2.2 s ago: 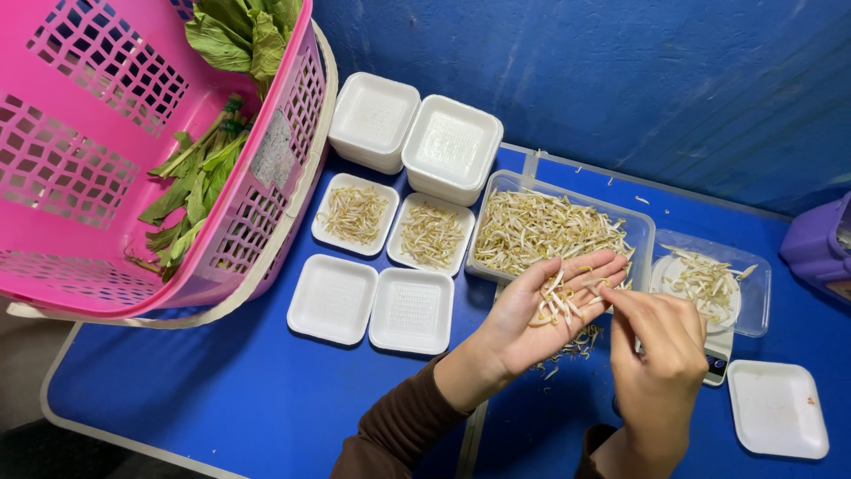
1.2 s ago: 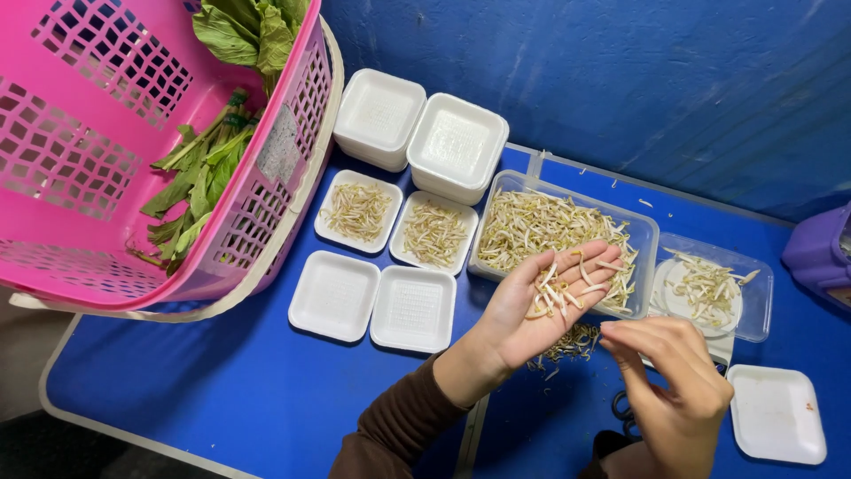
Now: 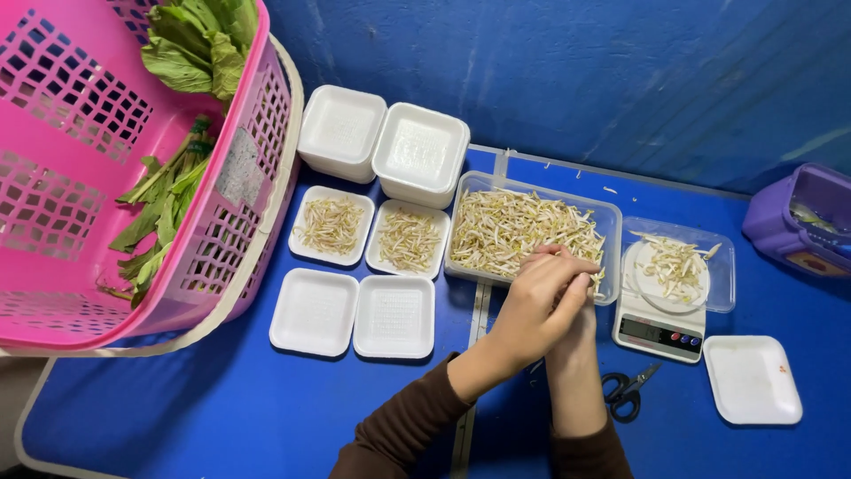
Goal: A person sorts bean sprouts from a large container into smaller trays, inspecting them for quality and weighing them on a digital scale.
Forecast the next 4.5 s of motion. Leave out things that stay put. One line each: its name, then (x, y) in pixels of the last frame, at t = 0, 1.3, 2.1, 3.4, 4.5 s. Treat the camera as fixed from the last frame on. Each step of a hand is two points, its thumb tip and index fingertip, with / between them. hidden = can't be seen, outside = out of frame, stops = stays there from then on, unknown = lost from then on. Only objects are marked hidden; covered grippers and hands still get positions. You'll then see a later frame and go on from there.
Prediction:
small handful of bean sprouts: hidden hidden (572, 236) (532, 291) (547, 307)
left hand: (586, 278)/(601, 269) (524, 266)/(551, 257) (488, 243)/(514, 236) (543, 249)/(582, 237) (538, 244)/(604, 269)
right hand: (558, 244)/(549, 247) (579, 248)/(577, 234) (580, 223)/(581, 215) (589, 273)/(587, 264) (580, 288)/(577, 275)

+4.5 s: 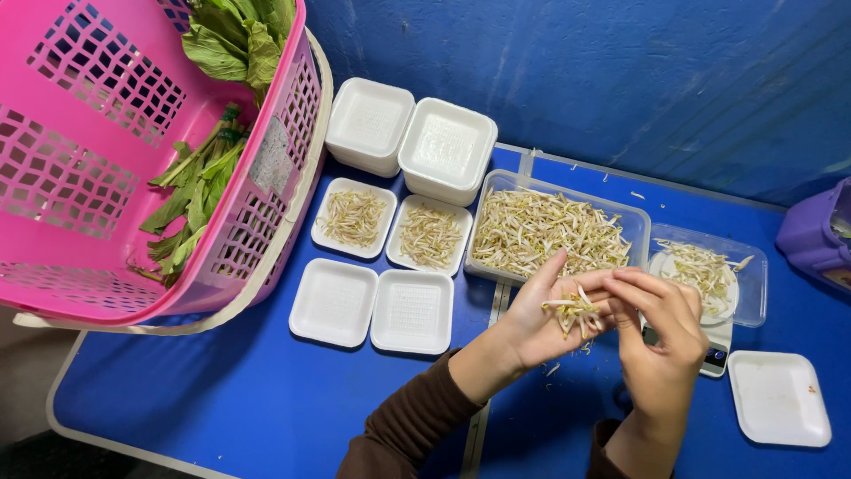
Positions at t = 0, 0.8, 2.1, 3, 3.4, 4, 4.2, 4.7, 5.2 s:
small handful of bean sprouts: (574, 310) (583, 320) (564, 301) (565, 298) hidden hidden hidden hidden (748, 279)
left hand: (567, 246)/(636, 275) (583, 256)/(645, 291) (555, 242)/(618, 260) (562, 242)/(620, 251) (602, 268)/(627, 247) (638, 300)/(645, 256) (619, 295)/(638, 246) (629, 319)/(660, 269) (629, 324)/(659, 289)
right hand: (612, 293)/(610, 280) (626, 295)/(628, 293) (631, 275)/(617, 273) (658, 294)/(646, 293) (667, 264)/(645, 256) (609, 261)/(595, 253) (658, 264)/(638, 249) (691, 269)/(680, 250) (797, 252)/(761, 237)

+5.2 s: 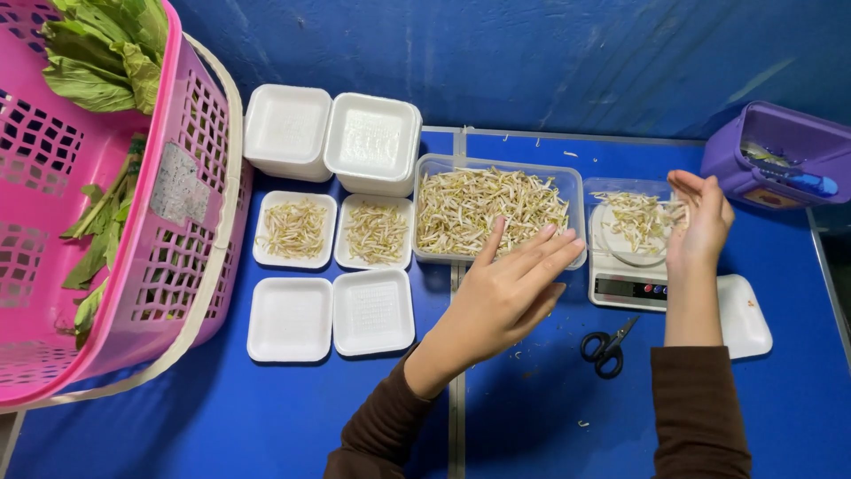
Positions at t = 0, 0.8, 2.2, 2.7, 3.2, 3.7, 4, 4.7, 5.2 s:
handful of bean sprouts: hidden hidden (550, 197) (490, 254) (478, 248) (470, 249) (473, 248) (486, 259) (495, 264)
left hand: (561, 286)/(579, 246) (509, 259)/(520, 215) (449, 217)/(452, 175) (485, 215)/(521, 201) (476, 216)/(504, 207) (467, 218)/(491, 206) (467, 218)/(487, 208) (491, 227)/(500, 227) (499, 231)/(506, 231)
right hand: (714, 182)/(682, 174) (665, 148)/(628, 156) (550, 194)/(549, 178) (489, 261)/(489, 244) (474, 255)/(467, 242) (468, 256)/(470, 235) (468, 262)/(477, 236) (503, 265)/(505, 259) (554, 244)/(565, 233)

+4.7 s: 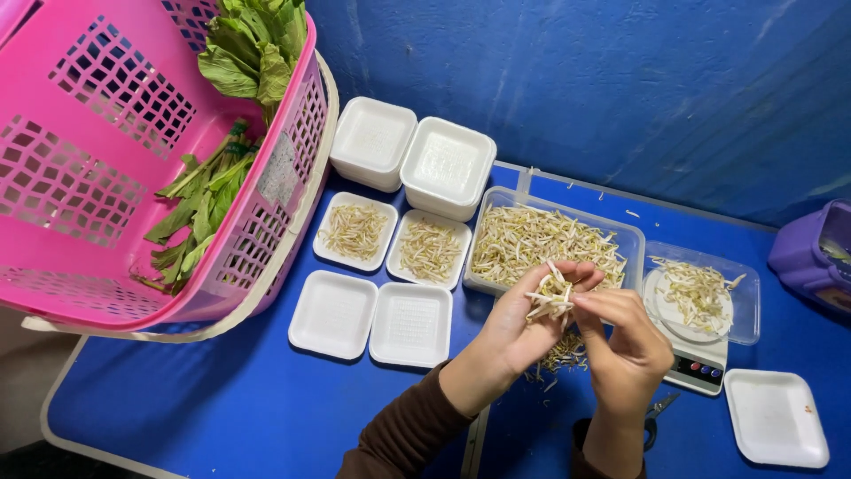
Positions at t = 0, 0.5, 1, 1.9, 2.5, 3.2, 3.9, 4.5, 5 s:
handful of bean sprouts: (551, 297) (559, 303) (555, 298) (563, 320) (569, 312) (560, 299) (572, 312) stops
left hand: (561, 267)/(571, 269) (570, 272)/(577, 274) (563, 268)/(575, 269) (573, 277)/(591, 279) (563, 269)/(585, 271) (549, 259)/(575, 260) (551, 260)/(582, 261) (548, 261)/(583, 260) (543, 262)/(581, 258)
right hand: (574, 305)/(580, 299) (623, 296)/(637, 288) (745, 296)/(748, 282) (593, 300)/(584, 295) (679, 320)/(663, 290) (639, 302)/(627, 267) (640, 299)/(620, 266) (639, 297)/(620, 267) (632, 294)/(614, 266)

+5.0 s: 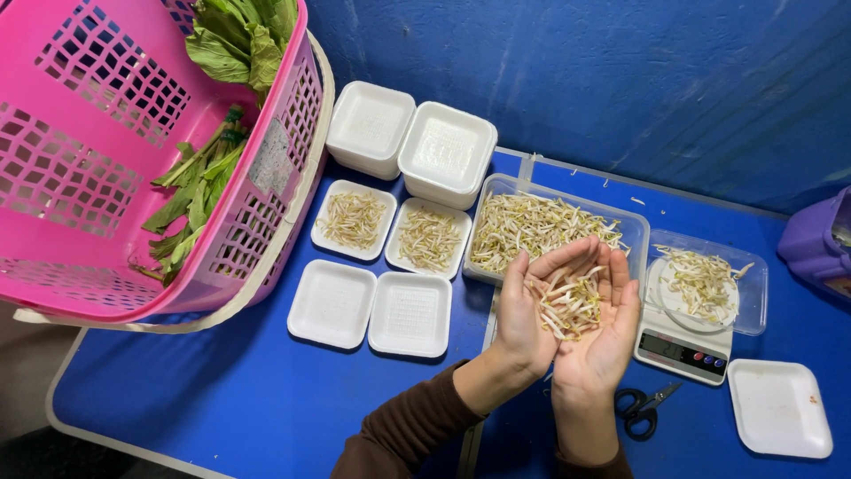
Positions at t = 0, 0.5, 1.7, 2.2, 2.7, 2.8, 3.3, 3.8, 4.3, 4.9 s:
handful of bean sprouts: (569, 302) (566, 301) hidden (744, 281) hidden hidden hidden hidden hidden hidden
left hand: (542, 253)/(582, 249) (543, 258)/(586, 252) (617, 303)/(638, 280) (591, 316)/(615, 300) (583, 310)/(608, 294) (582, 311)/(607, 294) (572, 311)/(600, 286) (532, 297)/(557, 276) stops
right hand: (635, 285)/(617, 256) (620, 279)/(602, 254) (611, 264)/(604, 253) (808, 262)/(786, 254) outside outside (660, 233)/(635, 240) (713, 286)/(711, 257) (727, 271)/(720, 265) (746, 267)/(738, 264)

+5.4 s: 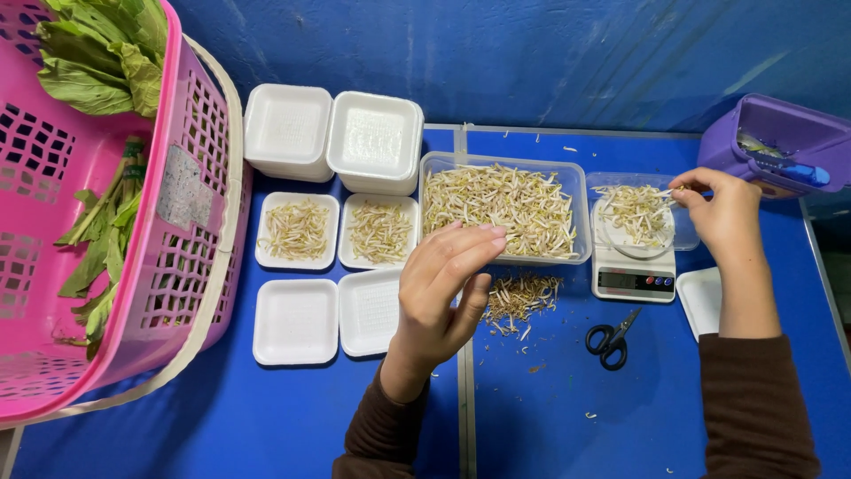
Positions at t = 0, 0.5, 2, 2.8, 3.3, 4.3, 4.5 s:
single bean sprout: (669, 193) (588, 197) hidden hidden hidden hidden hidden
left hand: (483, 274)/(503, 247) (470, 274)/(491, 245) (463, 269)/(482, 243) (464, 270)/(482, 245) (464, 270)/(483, 245) (346, 256)/(342, 238) (288, 307)/(268, 306)
right hand: (677, 190)/(670, 189) (600, 196)/(594, 187) (666, 200)/(664, 194) (667, 198)/(664, 186) (672, 196)/(668, 187) (714, 253)/(715, 244) (714, 282)/(711, 275)

